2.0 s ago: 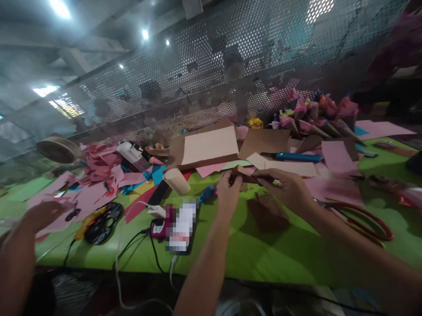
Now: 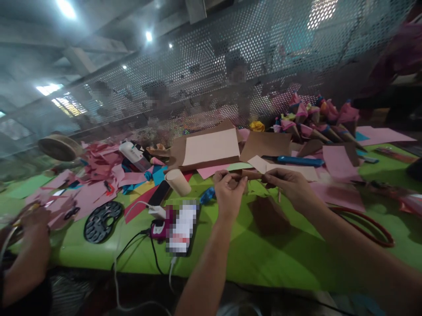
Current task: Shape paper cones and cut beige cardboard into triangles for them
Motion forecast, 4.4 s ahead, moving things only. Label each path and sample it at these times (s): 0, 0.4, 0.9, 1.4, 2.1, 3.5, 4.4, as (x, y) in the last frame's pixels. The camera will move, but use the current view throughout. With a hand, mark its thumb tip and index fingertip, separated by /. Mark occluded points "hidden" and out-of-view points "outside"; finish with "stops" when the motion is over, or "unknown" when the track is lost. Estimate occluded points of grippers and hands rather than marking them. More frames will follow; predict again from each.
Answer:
brown paper cone: (249, 175) (248, 176) (251, 179) (247, 179) (253, 185) (264, 210) (262, 228)
left hand: (244, 176)/(241, 179) (242, 175)/(242, 177) (249, 177)/(249, 182) (244, 176)/(238, 174) (253, 185)/(249, 175) (254, 207)/(255, 198) (247, 250)/(254, 231)
right hand: (261, 175)/(263, 180) (255, 183)/(258, 186) (256, 183)/(261, 188) (254, 187)/(260, 193) (254, 188)/(257, 183) (268, 220)/(263, 203) (279, 239)/(271, 236)

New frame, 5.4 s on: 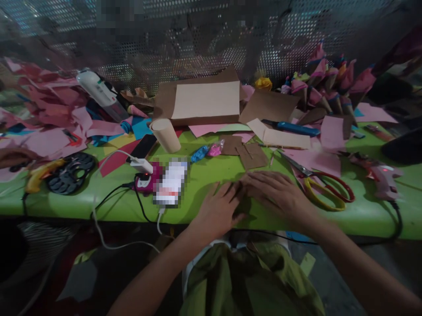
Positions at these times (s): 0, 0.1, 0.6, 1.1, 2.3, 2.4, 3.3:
pink hot glue gun: (380, 176) (380, 176) (380, 176) (380, 176) hidden hidden (283, 191)
left hand: (247, 214)/(245, 189) (246, 216)/(244, 189) (243, 219)/(240, 193) (242, 218)/(241, 191) (234, 194)/(245, 182) (234, 196)/(245, 182) (237, 185)/(247, 182)
right hand: (255, 193)/(241, 179) (253, 199)/(241, 182) (249, 194)/(240, 177) (270, 189)/(261, 179) unknown

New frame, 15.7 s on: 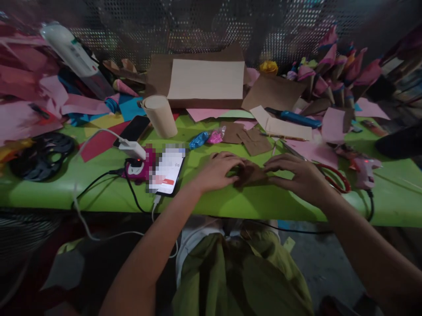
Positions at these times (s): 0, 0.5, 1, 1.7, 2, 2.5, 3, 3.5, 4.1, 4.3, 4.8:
left hand: (237, 179)/(244, 170) (238, 178)/(242, 172) (237, 178)/(242, 174) (242, 184)/(241, 174) (241, 183)/(241, 173) (240, 182)/(246, 175) (241, 183)/(246, 180) (241, 178)/(247, 174) (225, 198)/(235, 190) (227, 204)/(235, 191) (229, 206)/(234, 190)
right hand: (266, 175)/(262, 173) (255, 174)/(256, 174) (253, 171)/(257, 173) (253, 171)/(258, 175) (253, 171)/(257, 173) (255, 171)/(258, 174) (260, 172)/(254, 171) (261, 180)/(248, 174) (263, 188)/(244, 181) (263, 188)/(244, 181) (259, 195)/(237, 186)

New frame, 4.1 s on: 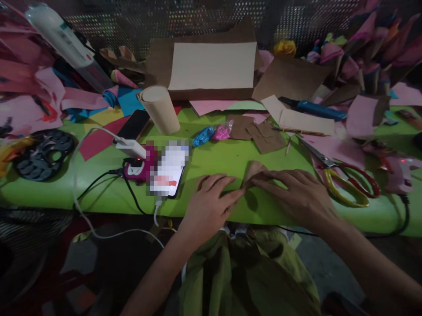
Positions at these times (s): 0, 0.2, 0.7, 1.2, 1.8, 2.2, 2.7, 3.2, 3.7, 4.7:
brown paper cone: (254, 174) (254, 175) (256, 175) (255, 176) (255, 176) (254, 173) (253, 173) (254, 172) (254, 170) (256, 159)
left hand: (232, 200)/(243, 192) (234, 206)/(243, 192) (236, 208)/(241, 192) (236, 209)/(239, 194) (237, 208)/(239, 193) (239, 209)/(242, 190) (238, 208)/(241, 190) (241, 198)/(239, 177) (245, 186)/(241, 173) (244, 164)/(249, 157)
right hand: (274, 189)/(252, 181) (274, 190)/(252, 181) (270, 197)/(245, 187) (275, 197)/(246, 190) (268, 196)/(245, 186) (266, 191)/(251, 180) (267, 187)/(256, 169) (269, 175)/(263, 166) (258, 170)/(257, 168) (262, 163)/(258, 161)

